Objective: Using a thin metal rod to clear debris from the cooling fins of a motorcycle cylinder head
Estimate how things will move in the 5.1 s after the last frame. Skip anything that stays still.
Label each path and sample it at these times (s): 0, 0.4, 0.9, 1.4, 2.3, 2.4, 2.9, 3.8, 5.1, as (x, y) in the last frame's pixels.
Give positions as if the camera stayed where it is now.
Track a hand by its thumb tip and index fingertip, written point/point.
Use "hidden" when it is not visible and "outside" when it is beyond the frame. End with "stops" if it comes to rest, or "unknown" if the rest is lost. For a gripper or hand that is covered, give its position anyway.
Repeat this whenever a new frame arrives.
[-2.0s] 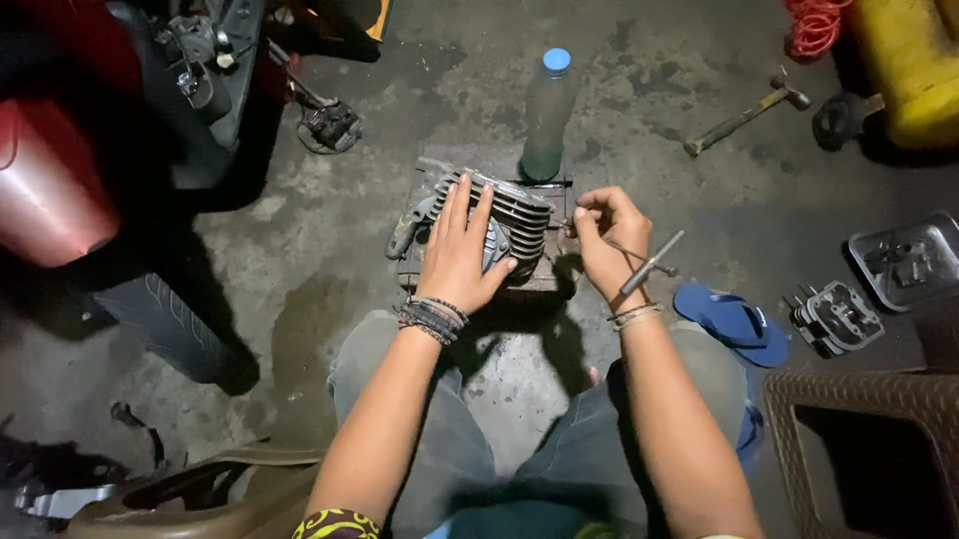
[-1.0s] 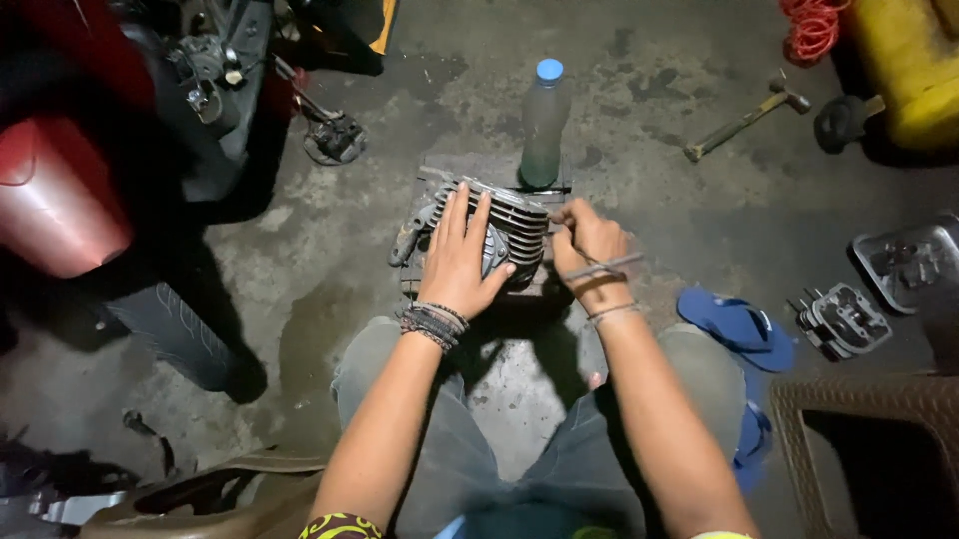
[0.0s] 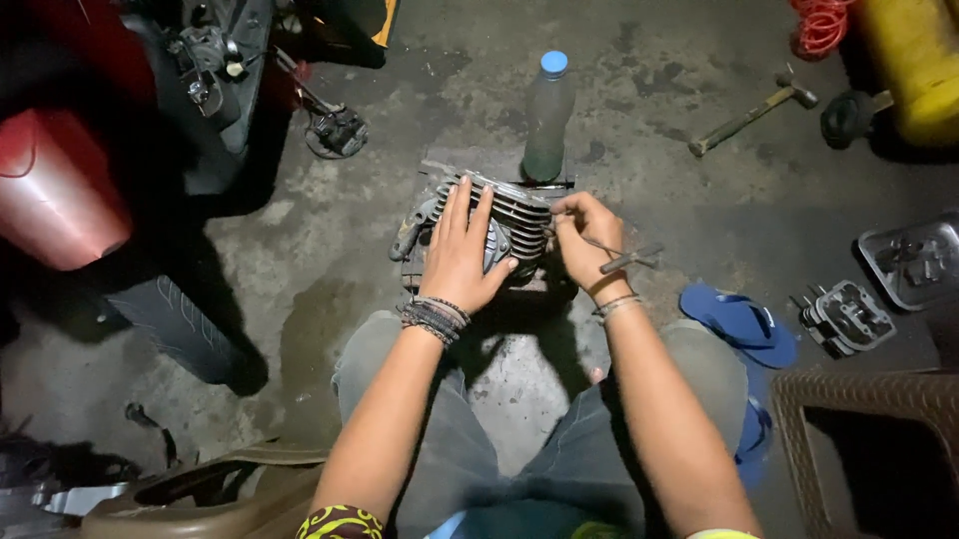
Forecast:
thin metal T-handle rod tool: (608, 249) (615, 245) (596, 246) (606, 246) (609, 248) (609, 255) (615, 245) (593, 264) (593, 267)
right hand: (565, 220)/(553, 212) (580, 221)/(567, 213) (572, 228)/(566, 225) (572, 221)/(561, 212) (578, 230)/(568, 225) (572, 223)/(560, 218) (574, 232)/(570, 225) (552, 230)/(551, 223) (550, 227)/(548, 219)

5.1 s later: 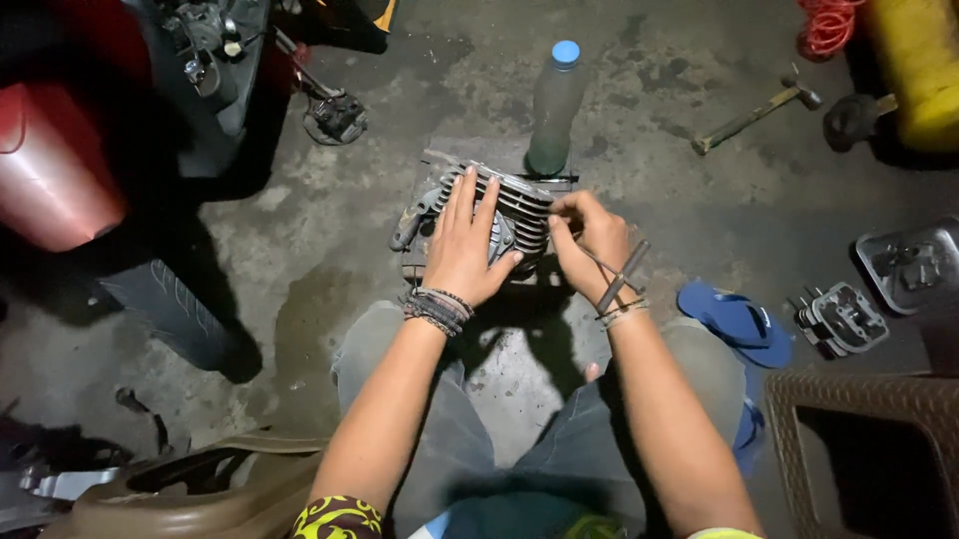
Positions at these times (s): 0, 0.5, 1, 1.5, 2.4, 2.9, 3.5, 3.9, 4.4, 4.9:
thin metal T-handle rod tool: (599, 262) (602, 253) (599, 256) (605, 252) (605, 260) (596, 262) (593, 262) (587, 264) (595, 262) (581, 268)

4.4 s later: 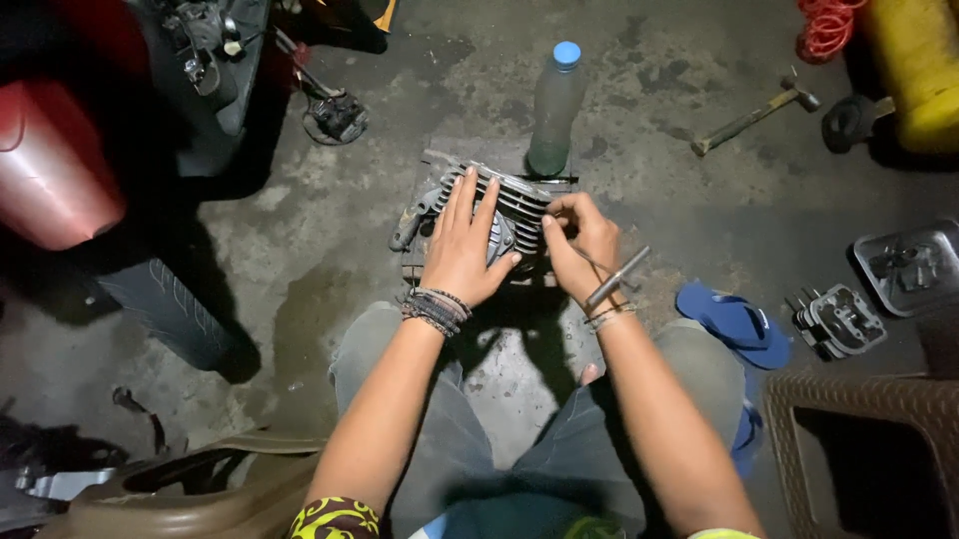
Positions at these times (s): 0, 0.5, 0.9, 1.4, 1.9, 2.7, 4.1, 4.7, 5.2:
thin metal T-handle rod tool: (595, 262) (581, 268) (599, 250) (597, 258) (596, 264) (592, 264) (618, 258) (606, 261) (592, 273)
right hand: (551, 220)/(552, 211) (551, 224)/(549, 211) (565, 221)/(560, 210) (550, 226)/(551, 216) (544, 227)/(544, 219) (545, 229)/(545, 220) (556, 238)/(547, 229) (554, 232)/(543, 223) (548, 236)/(537, 224)

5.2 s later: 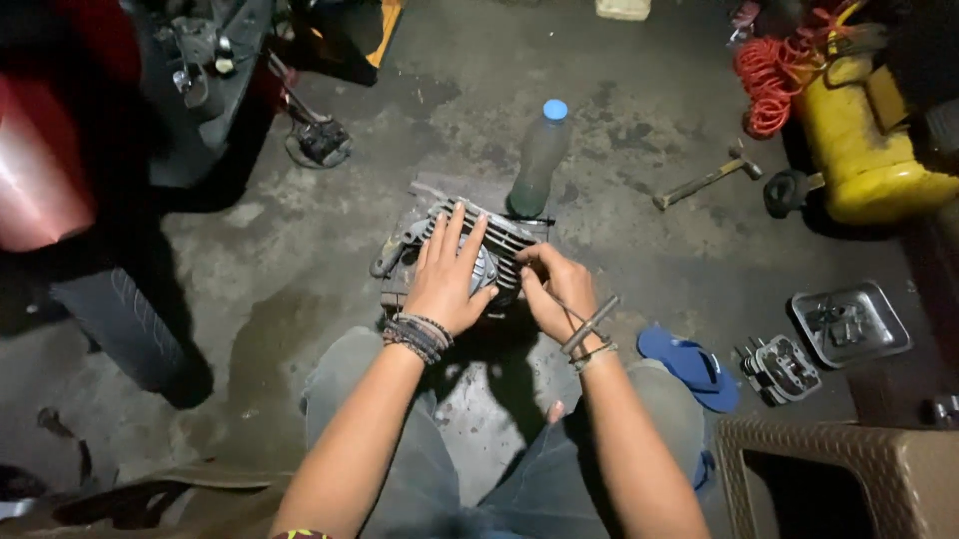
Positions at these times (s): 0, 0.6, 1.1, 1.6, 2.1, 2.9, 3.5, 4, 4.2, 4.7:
thin metal T-handle rod tool: (569, 310) (570, 307) (574, 309) (577, 308) (566, 316) (569, 307) (565, 308) (589, 296) (578, 296) (579, 302)
right hand: (531, 273)/(521, 261) (529, 277)/(521, 269) (525, 276)/(516, 266) (534, 275)/(527, 264) (527, 273)/(519, 266) (537, 270)/(528, 260) (534, 270)/(523, 260) (542, 266)/(535, 260) stops

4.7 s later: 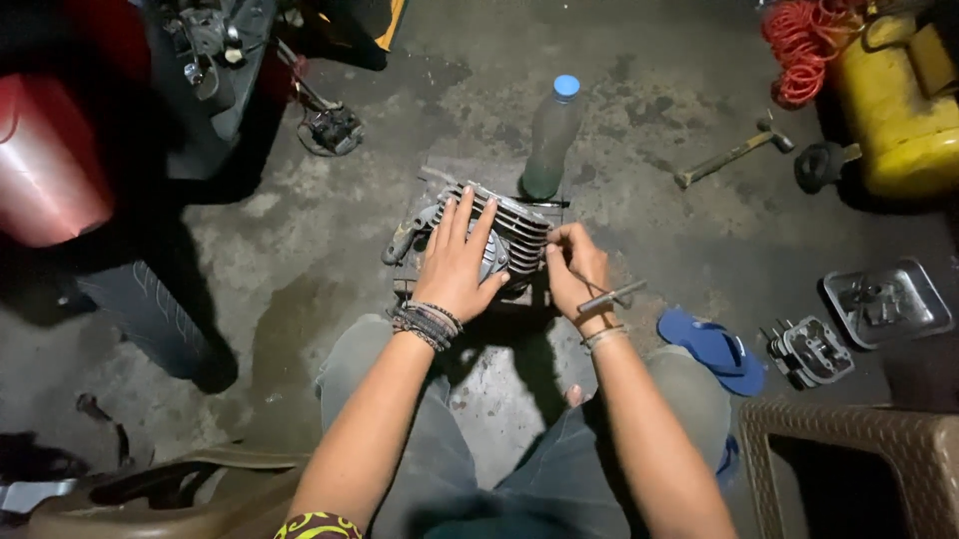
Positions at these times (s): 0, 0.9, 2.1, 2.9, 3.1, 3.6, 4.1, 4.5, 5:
thin metal T-handle rod tool: (592, 286) (585, 278) (581, 305) (572, 309) (576, 311) (565, 314) (551, 320) (552, 319) (556, 312)
left hand: (504, 273)/(491, 199) (504, 272)/(491, 197) (505, 272)/(492, 197) (491, 262)/(487, 199) (492, 260)/(491, 202) (491, 261)/(493, 209) (491, 246)/(488, 195) (494, 264)/(488, 203) (497, 267)/(491, 203)
right hand: (554, 248)/(551, 242) (549, 254)/(546, 249) (537, 255)/(530, 245) (532, 259)/(521, 253) (537, 258)/(526, 248) (524, 257)/(517, 247) (523, 262)/(511, 255) stops

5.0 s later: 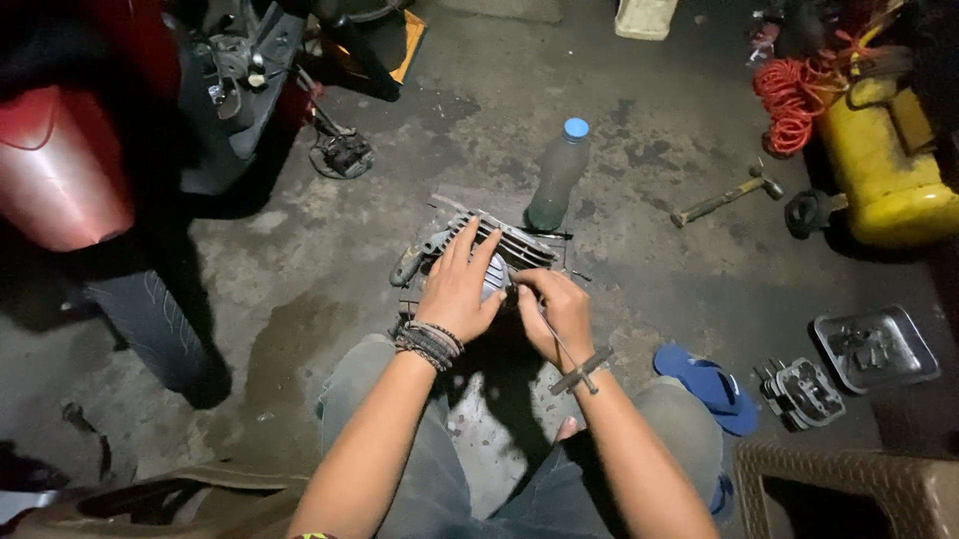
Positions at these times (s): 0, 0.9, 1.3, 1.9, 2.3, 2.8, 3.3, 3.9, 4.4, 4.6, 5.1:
left hand: (501, 292)/(497, 230) (496, 294)/(494, 235) (492, 286)/(491, 226) (498, 297)/(497, 236) (495, 287)/(494, 225) (491, 294)/(499, 236) (490, 297)/(497, 236) (489, 295)/(497, 241) (493, 294)/(501, 254) (490, 287)/(500, 241) (493, 295)/(504, 256)

